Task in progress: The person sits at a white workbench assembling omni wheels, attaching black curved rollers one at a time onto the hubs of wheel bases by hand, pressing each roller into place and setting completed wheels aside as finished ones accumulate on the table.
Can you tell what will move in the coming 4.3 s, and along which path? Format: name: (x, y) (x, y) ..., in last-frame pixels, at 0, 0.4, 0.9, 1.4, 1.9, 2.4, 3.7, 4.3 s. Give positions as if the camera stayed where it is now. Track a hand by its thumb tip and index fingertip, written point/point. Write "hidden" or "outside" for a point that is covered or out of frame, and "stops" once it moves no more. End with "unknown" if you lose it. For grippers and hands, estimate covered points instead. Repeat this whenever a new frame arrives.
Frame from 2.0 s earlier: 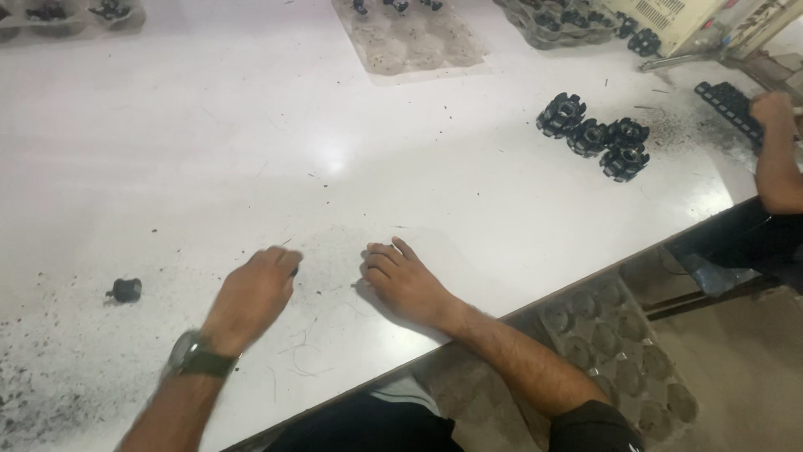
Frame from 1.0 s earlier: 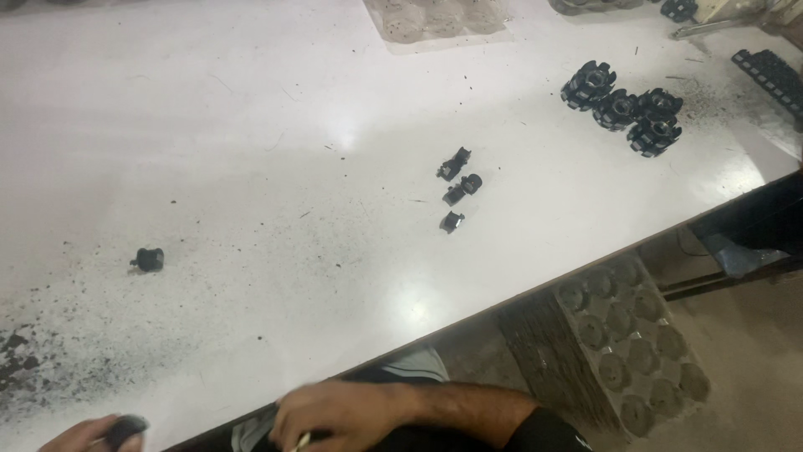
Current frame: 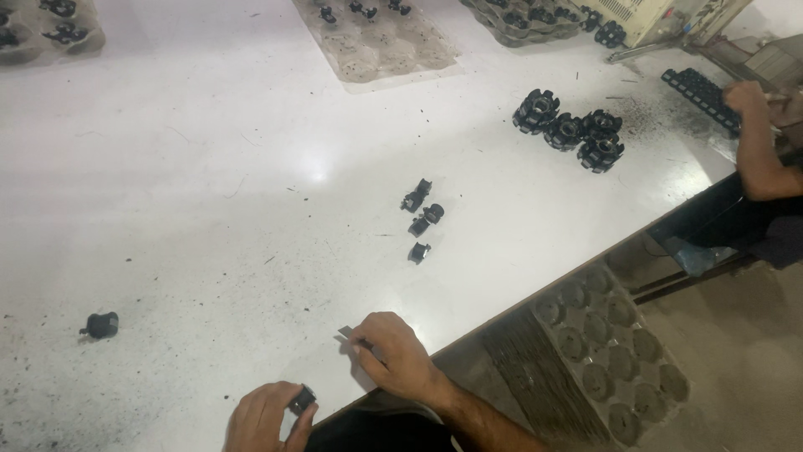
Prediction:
small craft knife: (356, 339) (355, 343) (350, 344) (323, 390) (314, 379) (323, 377) (340, 427) (342, 428)
small black roller piece: (301, 401) (300, 403) (291, 409) (278, 414) (297, 408) (306, 404) stops
left hand: (308, 411)/(297, 388) (308, 413)/(297, 393) (301, 417)/(291, 400) (292, 407)/(279, 395) (301, 414)/(285, 408) (302, 431)/(294, 417) (307, 430)/(301, 424) (304, 424)/(299, 418)
right hand: (356, 350)/(353, 346) (356, 354)/(352, 347) (364, 361)/(350, 357) (325, 437)/(318, 412) (312, 421)/(315, 397) (313, 419)/(321, 389) (327, 427)/(326, 416) (333, 424)/(331, 420)

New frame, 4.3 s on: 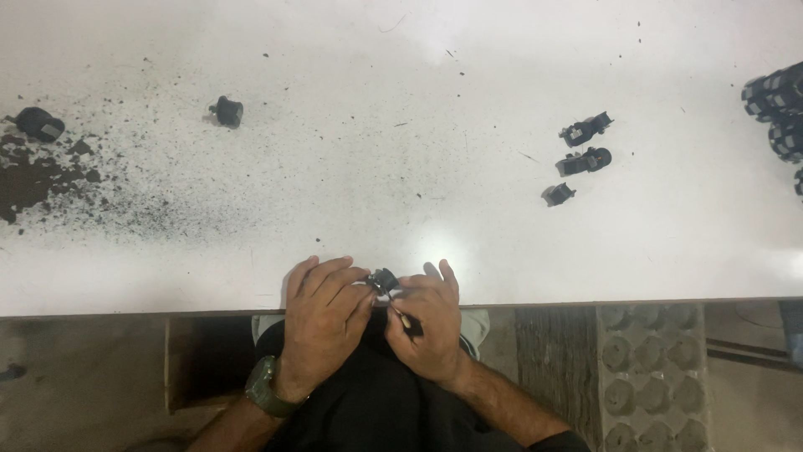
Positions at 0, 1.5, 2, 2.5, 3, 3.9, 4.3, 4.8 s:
small craft knife: (403, 318) (402, 273) (398, 274) (411, 316) (397, 328) (444, 249) (409, 265) (415, 272)
small black roller piece: (383, 281) (378, 290) (377, 293) (379, 293) (380, 294) (525, 198) stops
small black roller piece: (227, 112) (227, 112) (227, 112) (227, 112) (227, 112) (282, 165) (388, 287) (394, 290)
left hand: (371, 295)/(369, 288) (363, 303)/(360, 295) (365, 303)/(362, 294) (361, 307)/(351, 307) (363, 306)/(356, 307) (297, 178)/(263, 122) (396, 297)/(363, 224) (375, 303)/(382, 282)
right hand: (393, 309)/(398, 306) (382, 306)/(388, 280) (379, 310)/(382, 285) (398, 313)/(388, 303) (384, 320)/(385, 311) (444, 270)/(437, 261) (391, 305)/(400, 274) (393, 306)/(406, 283)

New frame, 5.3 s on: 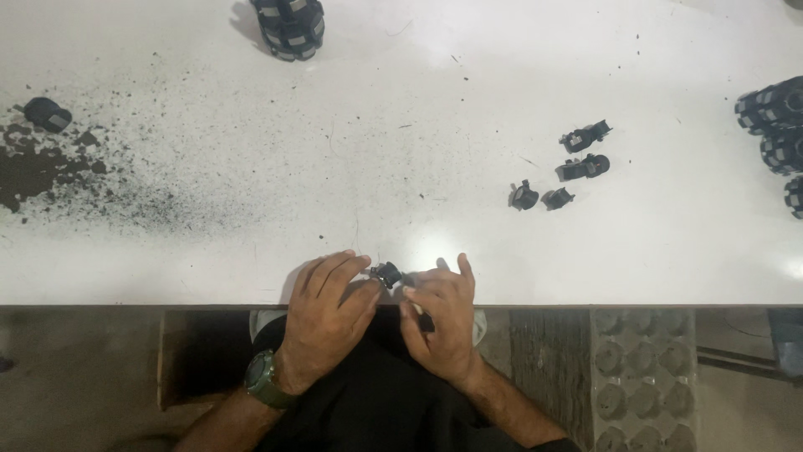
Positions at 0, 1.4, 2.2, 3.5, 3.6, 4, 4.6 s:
small craft knife: (419, 310) (398, 324) (407, 260) (399, 328) (399, 327) (400, 327) (505, 245)
small black roller piece: (388, 275) (381, 283) (380, 278) (384, 290) (385, 289) (387, 289) (513, 204)
left hand: (376, 295)/(375, 284) (369, 298)/(366, 292) (360, 287)/(361, 270) (368, 304)/(358, 300) (369, 306)/(360, 302) (368, 306)/(360, 303) (139, 146)/(83, 113)
right hand: (403, 302)/(405, 289) (388, 311)/(387, 308) (384, 296)/(392, 268) (388, 321)/(393, 312) (386, 317)/(391, 308) (388, 315)/(390, 309) (495, 245)/(505, 235)

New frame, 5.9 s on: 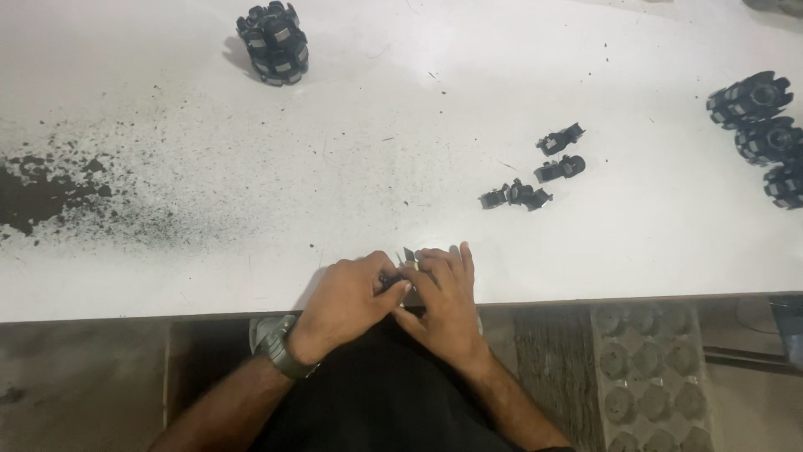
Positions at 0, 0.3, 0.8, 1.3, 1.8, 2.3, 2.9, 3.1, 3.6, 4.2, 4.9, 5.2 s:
small craft knife: (413, 261) (415, 259) (427, 271) (409, 311) (406, 314) (406, 320) (418, 285) (416, 257) (404, 265) (399, 268) (408, 267) (400, 321)
small black roller piece: (391, 281) (406, 282) (394, 276) (392, 274) (391, 275) (387, 274) (387, 277) (386, 274) (388, 280) (383, 285) (381, 285) (376, 289)
left hand: (404, 286)/(390, 281) (382, 303)/(397, 271) (380, 293)/(379, 279) (381, 297)/(380, 287) (379, 288)/(379, 283) (376, 287)/(377, 282) (374, 289)/(371, 270) (368, 287)/(367, 265) (361, 290)/(360, 287) (360, 304)/(360, 295) (362, 301)/(356, 298) (362, 304)/(358, 302)
right hand: (394, 309)/(399, 270) (395, 295)/(406, 267) (406, 297)/(412, 274) (399, 305)/(404, 294) (397, 307)/(402, 298) (397, 309)/(395, 302) (407, 297)/(403, 286) (393, 298)/(402, 266) (384, 300)/(390, 273) (382, 304)/(386, 276) (392, 302)/(393, 276) (391, 315)/(393, 305)

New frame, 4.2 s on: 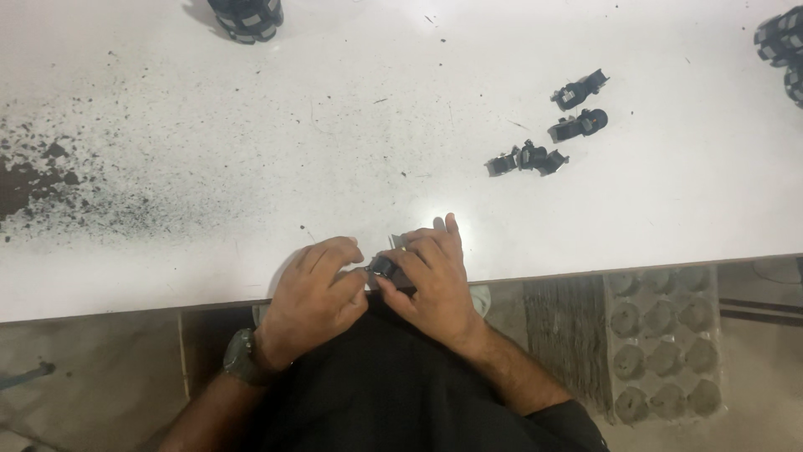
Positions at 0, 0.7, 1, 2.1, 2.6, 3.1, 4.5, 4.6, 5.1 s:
small craft knife: (400, 244) (409, 243) (403, 301) (510, 200) (450, 215) (392, 239) (386, 292) (385, 291) (389, 299)
small black roller piece: (381, 267) (382, 266) (378, 271) (552, 189) stops
small black roller piece: hidden hidden hidden hidden (241, 198) (370, 255) (366, 258) stops
left hand: (359, 286)/(359, 277) (361, 281)/(355, 279) (361, 286)/(356, 284) outside (248, 211)/(248, 184) (350, 276)/(357, 262) (362, 277)/(357, 273) (358, 273)/(353, 269) (353, 274)/(351, 274)
right hand: (384, 282)/(387, 254) (394, 280)/(394, 254) (394, 294)/(394, 285) (508, 208)/(523, 194) (457, 233)/(449, 224) (372, 274)/(380, 247) (377, 285)/(378, 275) (376, 285)/(377, 275) (380, 286)/(375, 285)

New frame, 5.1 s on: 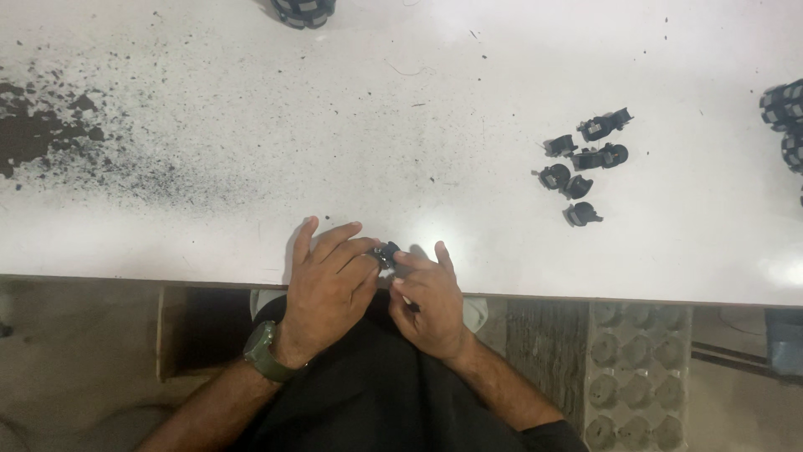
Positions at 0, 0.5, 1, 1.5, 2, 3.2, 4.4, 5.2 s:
small craft knife: (406, 299) (408, 270) (412, 239) (403, 246) (417, 254) (445, 229) (323, 298) (385, 275)
small black roller piece: (386, 255) (391, 253) (385, 256) (379, 267) (388, 262) hidden (723, 172) (723, 172)
stack of black wheel hubs: (302, 10) (302, 10) (302, 10) (302, 10) (302, 10) (302, 10) (302, 10) (268, 123)
left hand: (375, 269)/(374, 269) (371, 270)/(371, 255) (364, 269)/(366, 258) (366, 269)/(366, 259) (369, 274)/(361, 270) (355, 271)/(359, 264) outside (266, 155)/(256, 69)
right hand: (397, 284)/(397, 283) (402, 276)/(397, 272) (388, 273)/(397, 245) (386, 286)/(389, 257) (401, 283)/(404, 265) (426, 250)/(428, 224) (329, 307)/(334, 296) (380, 275)/(382, 272)

